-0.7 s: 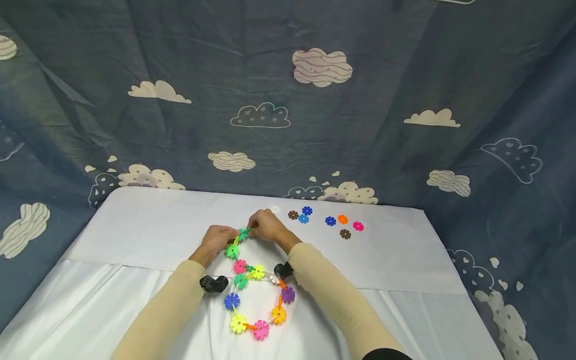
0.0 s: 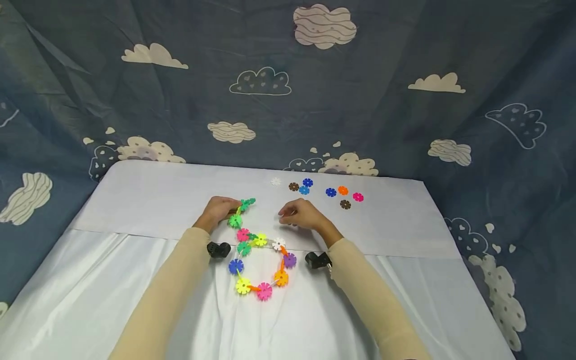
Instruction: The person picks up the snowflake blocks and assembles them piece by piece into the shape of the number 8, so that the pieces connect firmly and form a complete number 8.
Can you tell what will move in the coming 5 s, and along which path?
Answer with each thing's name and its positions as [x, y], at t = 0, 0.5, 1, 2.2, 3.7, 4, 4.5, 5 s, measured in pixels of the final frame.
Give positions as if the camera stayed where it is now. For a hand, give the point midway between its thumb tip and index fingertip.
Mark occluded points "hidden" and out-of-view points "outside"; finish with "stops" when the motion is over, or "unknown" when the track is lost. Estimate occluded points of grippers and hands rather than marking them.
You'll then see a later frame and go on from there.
multicolored snowflake block assembly: [258, 250] [258, 250] [260, 250] [273, 235] [278, 221] stops
green snowflake block: [250, 202] [251, 203] [250, 205] [242, 204] stops
light blue snowflake block: [304, 190] [304, 190] [304, 190] [304, 190] hidden [305, 192] [309, 192] [271, 183]
right hand: [288, 218] [281, 232] [281, 243] [289, 220] [309, 190] [311, 194] [315, 193] [280, 181]

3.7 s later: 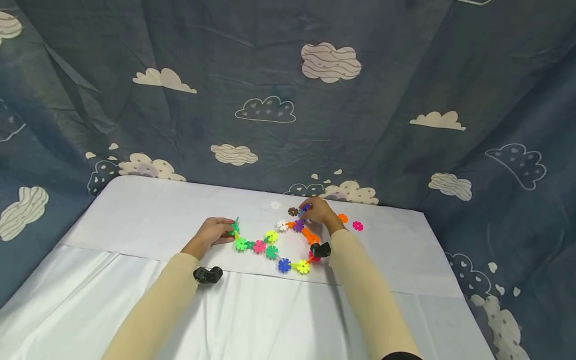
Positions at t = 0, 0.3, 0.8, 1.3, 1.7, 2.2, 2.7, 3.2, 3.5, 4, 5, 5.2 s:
light blue snowflake block: hidden [305, 215] [308, 215] [271, 205] [242, 214] [240, 214] [237, 216] [236, 220] stops
white snowflake block: [275, 205] [275, 205] [275, 205] [275, 205] [275, 205] [275, 205] [275, 205] [275, 205] [275, 205] [274, 206] [242, 215] [241, 215]
right hand: [309, 213] [311, 217] [315, 216] [280, 203] [253, 208] [249, 210] [245, 213] [247, 211] [279, 201] [284, 208] [251, 214] [251, 215]

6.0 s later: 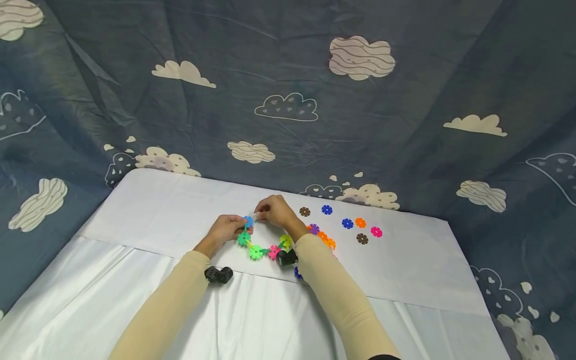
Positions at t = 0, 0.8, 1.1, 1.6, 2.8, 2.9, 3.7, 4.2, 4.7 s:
brown snowflake block: [305, 211] [305, 211] [303, 211] [284, 212] [264, 215] stops

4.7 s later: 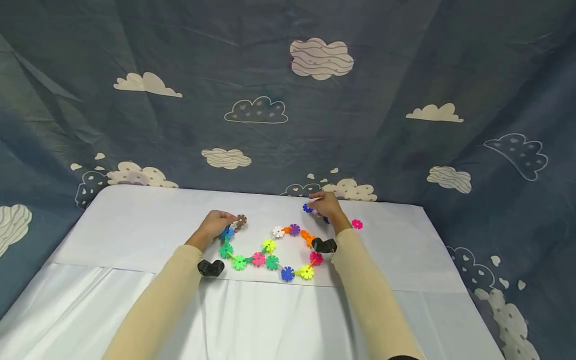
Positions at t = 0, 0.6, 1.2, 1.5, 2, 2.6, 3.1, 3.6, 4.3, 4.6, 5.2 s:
light blue snowflake block: [229, 233] [231, 234] [230, 237] [230, 237] [230, 237] [230, 237] [230, 239] [229, 237] [228, 239] [227, 240] [236, 260]
white snowflake block: [235, 225] [237, 227] [237, 229] [237, 228] [236, 229] [236, 229] [235, 231] [236, 229] [234, 231] [234, 232] [240, 249]
brown snowflake block: [241, 219] [245, 223] [243, 224] [243, 223] [242, 224] [242, 224] [241, 225] [242, 225] [242, 227] [240, 230] [244, 243]
dark blue snowflake block: [308, 208] [306, 212] [307, 217] [310, 216] [260, 222] [250, 225] [248, 224] [251, 224] [250, 224] [248, 226] [253, 238]
dark blue snowflake block: [327, 220] [327, 220] [327, 220] [327, 220] [327, 220] [327, 220] [327, 220] [324, 221] [320, 222] [298, 215] [266, 233]
left hand: [244, 219] [247, 221] [247, 221] [247, 222] [247, 222] [247, 222] [248, 222] [248, 223] [249, 221] [251, 222] [255, 237]

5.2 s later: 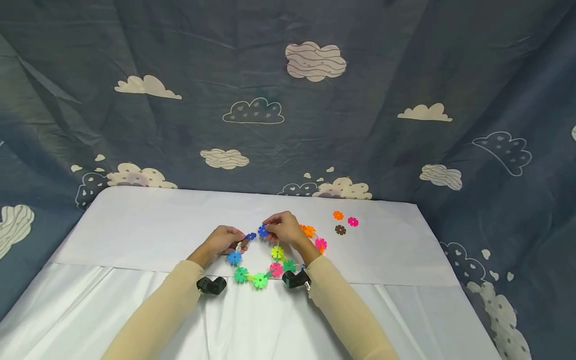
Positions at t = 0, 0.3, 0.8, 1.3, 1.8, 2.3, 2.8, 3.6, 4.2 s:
multicolored snowflake block assembly: [277, 255] [285, 254] [292, 251] stops
light blue snowflake block: [235, 258] [244, 262] [255, 265] [255, 266] [255, 267] [256, 271] stops
white snowflake block: [239, 247] [247, 251] [255, 253] [256, 254] [255, 255] [255, 257] stops
brown snowflake block: [243, 241] [250, 245] [257, 247] [258, 246] [257, 248] [256, 250] stops
dark blue snowflake block: [251, 236] [257, 238] [262, 239] [262, 239] [263, 240] [261, 243] stops
brown snowflake block: [340, 229] [340, 229] [340, 229] [340, 229] [340, 229] [340, 229] [335, 227] [326, 223] [277, 238]
left hand: [253, 235] [259, 238] [266, 241] [268, 240] [270, 241] [272, 238] stops

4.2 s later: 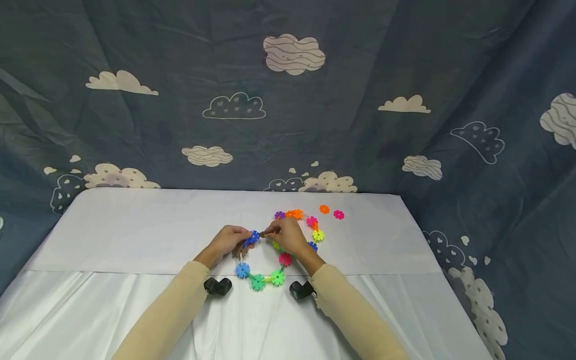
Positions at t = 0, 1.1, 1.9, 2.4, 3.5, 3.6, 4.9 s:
dark blue snowflake block: [248, 242] [246, 244] [245, 244] [242, 246] [240, 246] stops
dark blue snowflake block: [254, 237] [253, 238] [250, 239] [247, 240] [245, 241] stops
brown snowflake block: [263, 234] [262, 235] [259, 235] [256, 235] [252, 235] stops
pink snowflake block: [338, 214] [338, 214] [338, 215] [277, 229] [261, 230] stops
orange snowflake block: [324, 209] [324, 209] [324, 209] [324, 209] [324, 209] [324, 209] [273, 230]
right hand: [274, 234] [288, 218] [340, 215] [287, 225] unknown

